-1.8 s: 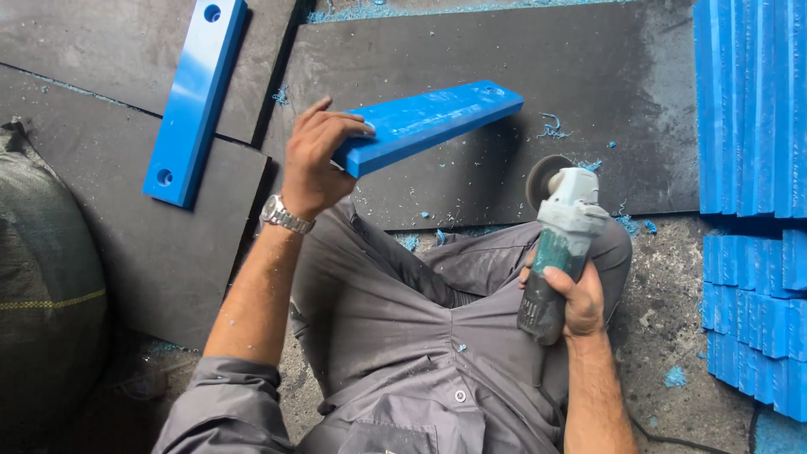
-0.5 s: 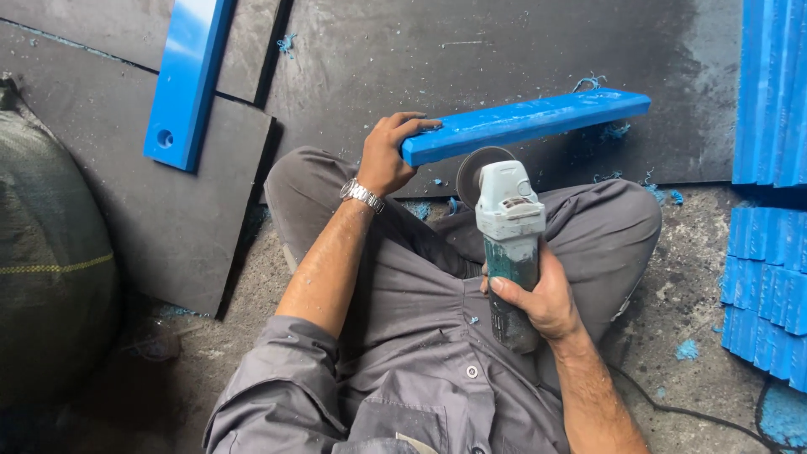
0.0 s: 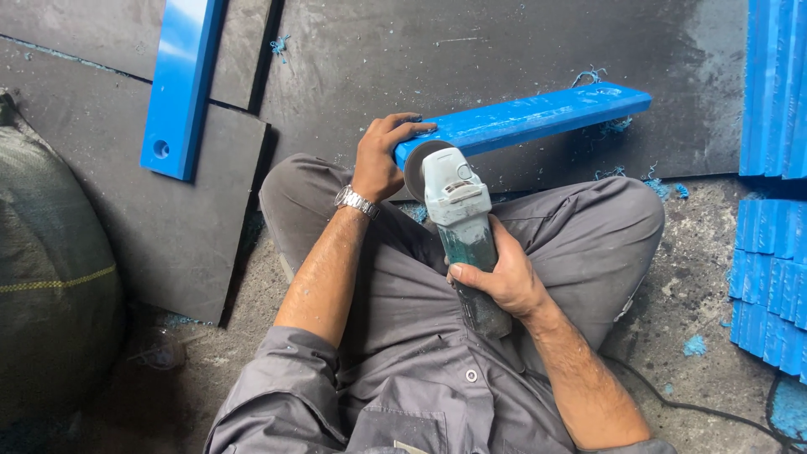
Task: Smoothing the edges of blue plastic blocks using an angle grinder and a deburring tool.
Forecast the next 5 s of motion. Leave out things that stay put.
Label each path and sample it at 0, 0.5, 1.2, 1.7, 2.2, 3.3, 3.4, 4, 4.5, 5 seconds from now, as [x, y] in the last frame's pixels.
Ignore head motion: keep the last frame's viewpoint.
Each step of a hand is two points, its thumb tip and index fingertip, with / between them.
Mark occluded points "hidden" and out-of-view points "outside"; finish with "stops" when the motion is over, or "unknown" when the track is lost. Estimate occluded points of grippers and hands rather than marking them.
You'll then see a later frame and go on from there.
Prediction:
blue plastic block with two holes: [525, 122] [523, 134] [485, 115] [471, 129] [474, 119] [465, 125] [467, 122] [468, 124] [473, 117] [488, 128]
angle grinder: [462, 233] [555, 215] [546, 202] [485, 191] [469, 178] [537, 174] [540, 174] [697, 200] [695, 315] [686, 338]
left hand: [433, 157]/[432, 126] [416, 163]/[432, 131] [369, 145]/[372, 123] [372, 146]/[383, 123] [370, 129]/[377, 114] [394, 131]/[403, 111] [393, 131]/[403, 111] [394, 133]/[406, 114] [406, 133]/[422, 107] [415, 147]/[437, 117]
right hand: [453, 269]/[458, 225] [542, 233]/[536, 208] [532, 217]/[535, 194] [470, 207]/[483, 186] [455, 196]/[469, 178] [516, 185]/[531, 169] [518, 186]/[533, 171] [695, 226]/[665, 199] [640, 345]/[715, 327] [628, 356]/[687, 350]

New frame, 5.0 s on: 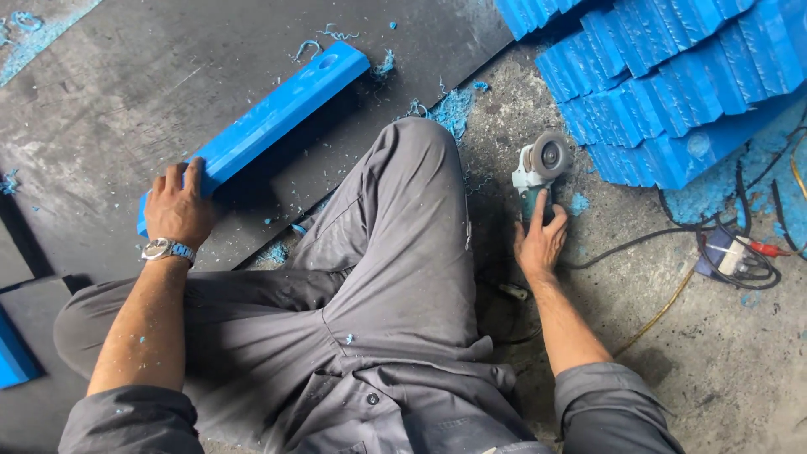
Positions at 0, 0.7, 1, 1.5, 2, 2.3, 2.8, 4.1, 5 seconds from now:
blue plastic block with two holes: [256, 135] [266, 129] [271, 141] [256, 170] [239, 186] [239, 189] [240, 187] [291, 153] [283, 132]
angle grinder: [537, 183] [525, 201] stops
hand deburring tool: [509, 290] [514, 270] [516, 262] [522, 169] [319, 114] [308, 103] [307, 124] [217, 151] [210, 172]
left hand: [205, 200]/[199, 161] [220, 202]/[211, 157] [229, 218]/[217, 165] [236, 233]/[214, 165] [271, 212]/[221, 155] [272, 217]/[223, 155] [274, 216]/[225, 154] [250, 222]/[218, 176] [256, 212]/[206, 167]
right hand: [519, 225]/[547, 191] [518, 279]/[521, 256] [517, 270]/[530, 256] [519, 182]/[544, 167] [332, 121]/[326, 103] [322, 107]/[323, 93] [328, 131]/[337, 123] [237, 152]/[236, 129] [228, 170]/[228, 159]

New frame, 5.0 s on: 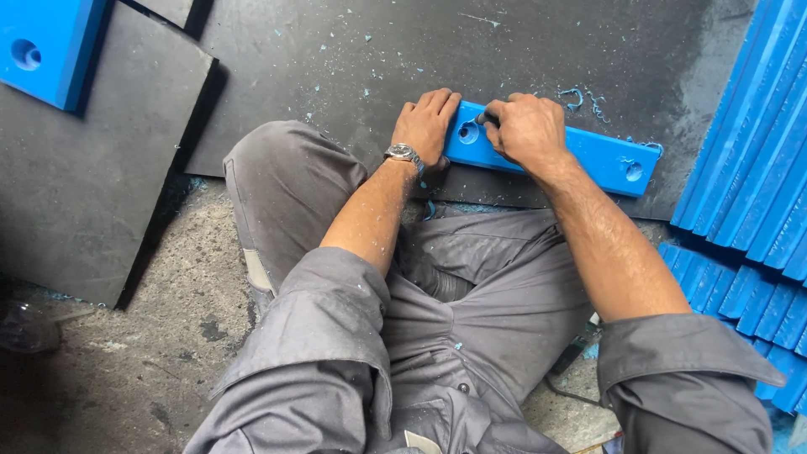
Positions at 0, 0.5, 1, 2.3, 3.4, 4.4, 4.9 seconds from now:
blue plastic block with two holes: [549, 149] [547, 149] [553, 143] [223, 39] outside outside outside
hand deburring tool: [488, 120] [468, 140] [506, 124] [549, 179] [530, 158] [522, 153] [516, 152]
left hand: [439, 160]/[458, 93] [440, 159]/[457, 93] [443, 160]/[459, 89] [226, 159]/[149, 128] [194, 121]/[126, 85] [222, 118]/[137, 71] [230, 97]/[155, 42]
right hand: [485, 125]/[490, 116] [465, 151]/[476, 148] [500, 126]/[514, 122] [555, 174]/[544, 177] [533, 159]/[529, 162] [520, 155]/[520, 157] [516, 153]/[517, 158]

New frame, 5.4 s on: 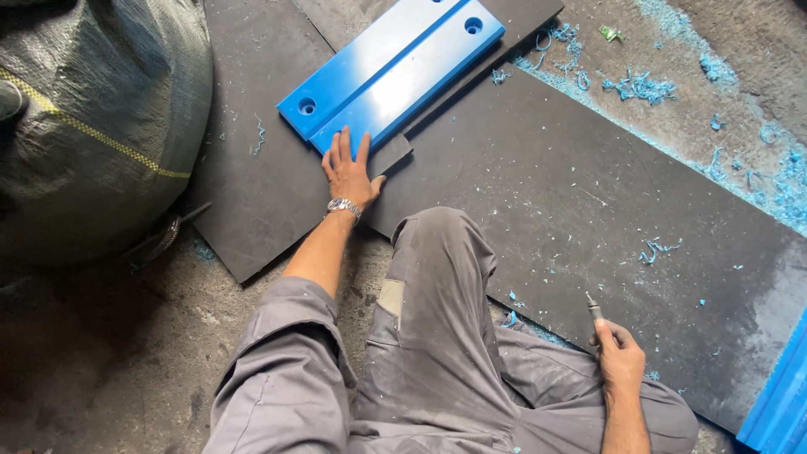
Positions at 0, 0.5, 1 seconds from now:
left hand: [383, 181]/[367, 133] [311, 234]/[288, 209] [334, 210]/[303, 183]

